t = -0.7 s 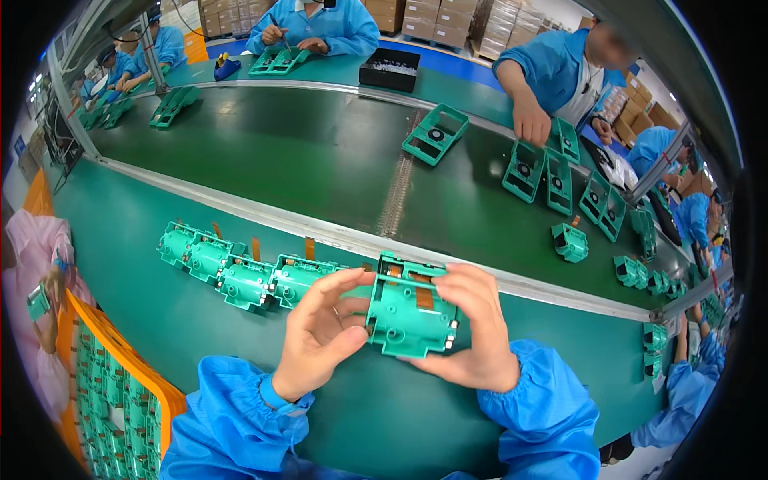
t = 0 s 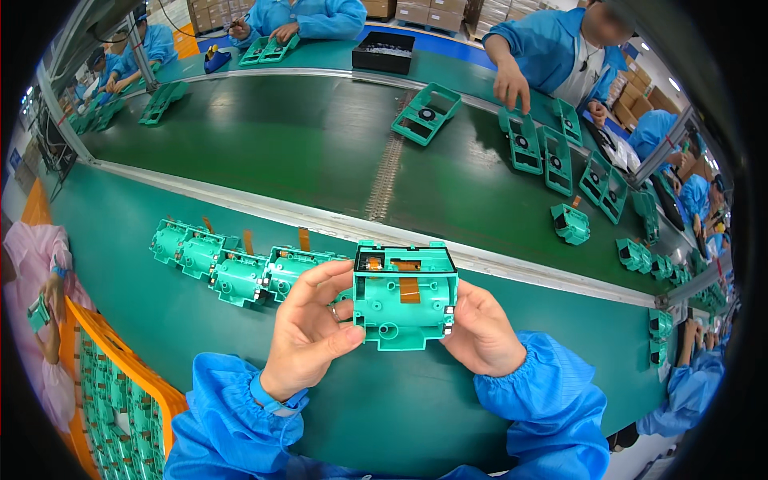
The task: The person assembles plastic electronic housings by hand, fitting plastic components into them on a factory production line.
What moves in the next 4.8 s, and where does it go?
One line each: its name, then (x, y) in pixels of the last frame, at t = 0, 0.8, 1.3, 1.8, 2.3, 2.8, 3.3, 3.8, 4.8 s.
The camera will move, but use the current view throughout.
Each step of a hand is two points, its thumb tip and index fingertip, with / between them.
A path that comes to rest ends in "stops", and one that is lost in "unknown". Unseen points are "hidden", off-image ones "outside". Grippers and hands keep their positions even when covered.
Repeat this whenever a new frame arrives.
green plastic housing with ribbon cable: (404, 300) (421, 298) (422, 310) (434, 338) (461, 325) (418, 286) (463, 319) (462, 347) hidden
green plastic housing with ribbon cable: (346, 281) (346, 281) (346, 281) (346, 281) (346, 281) (346, 281) (346, 281) (406, 316) hidden
green plastic housing with ribbon cable: (294, 274) (294, 274) (294, 274) (294, 274) (294, 274) (310, 288) (327, 303) (346, 319) hidden
green plastic housing with ribbon cable: (239, 277) (239, 277) (239, 277) (239, 277) (239, 277) (261, 300) (284, 322) (295, 326) hidden
left hand: (364, 336)/(345, 257) (405, 369)/(368, 261) (420, 360)/(381, 271) (356, 322)/(422, 308) (455, 349)/(454, 283) (333, 261)/(350, 236) (372, 320)/(387, 283) (364, 362)/(382, 295) unknown
right hand: (459, 299)/(422, 275) (446, 335)/(430, 293) (429, 347)/(451, 299) (427, 390)/(472, 288) (474, 346)/(491, 282) (454, 308)/(452, 243) (477, 347)/(481, 281) (469, 370)/(479, 309) unknown

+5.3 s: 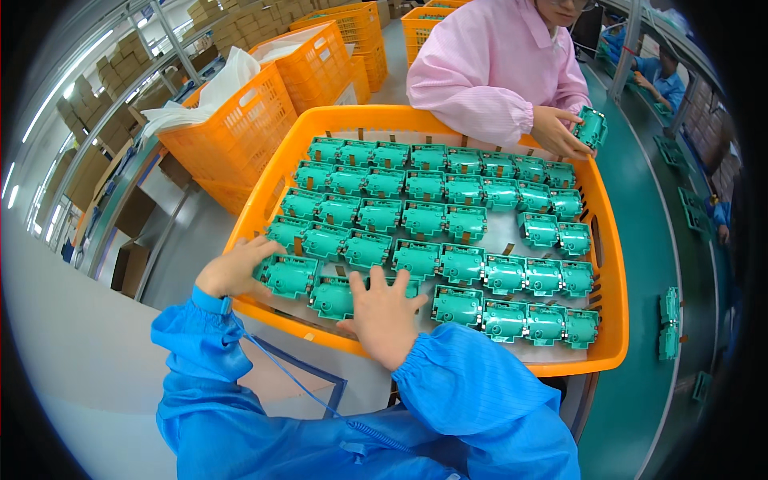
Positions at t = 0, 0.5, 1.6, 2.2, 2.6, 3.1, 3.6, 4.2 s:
green plastic housing with ribbon cable: (396, 289) (395, 310) hidden hidden hidden (391, 322) stops
green plastic housing with ribbon cable: (337, 298) (341, 320) (341, 320) (341, 320) (341, 320) (341, 320) (341, 320) hidden
green plastic housing with ribbon cable: (289, 276) (300, 291) hidden hidden hidden (296, 316) (296, 316) hidden
green plastic housing with ribbon cable: (250, 262) (258, 266) hidden hidden hidden (256, 280) stops
left hand: (268, 295)/(287, 256) (294, 312)/(306, 262) (673, 388)/(698, 375) (619, 460)/(631, 455) (549, 362)/(562, 352) (512, 346)/(505, 333) (509, 360)/(502, 347) (509, 338)/(533, 309)
right hand: (349, 321)/(362, 276) (390, 340)/(396, 289) unknown

